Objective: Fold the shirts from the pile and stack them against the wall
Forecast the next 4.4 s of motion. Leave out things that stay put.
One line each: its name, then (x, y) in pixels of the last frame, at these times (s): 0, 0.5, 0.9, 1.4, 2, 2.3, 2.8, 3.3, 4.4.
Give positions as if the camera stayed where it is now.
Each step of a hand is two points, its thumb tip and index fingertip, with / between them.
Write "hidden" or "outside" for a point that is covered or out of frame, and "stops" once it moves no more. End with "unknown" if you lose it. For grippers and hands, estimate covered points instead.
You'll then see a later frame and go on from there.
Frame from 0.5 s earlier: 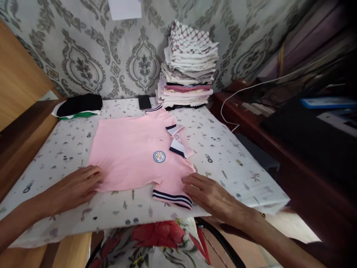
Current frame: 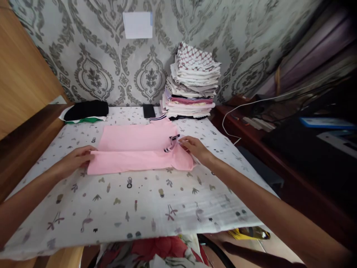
left hand: (99, 155)/(96, 154) (102, 163)/(90, 168) (97, 158)/(88, 163) (91, 156)/(91, 154) (89, 163)/(95, 164) (81, 167)/(90, 170) (100, 147)/(97, 149) (101, 133)/(100, 132) (110, 121)/(111, 122)
right hand: (179, 139)/(180, 143) (188, 165)/(192, 171) (193, 164)/(200, 172) (159, 157)/(156, 148) (160, 160)/(155, 147) (160, 161)/(156, 147) (159, 160)/(155, 147) (165, 135)/(162, 129) (168, 111)/(169, 112)

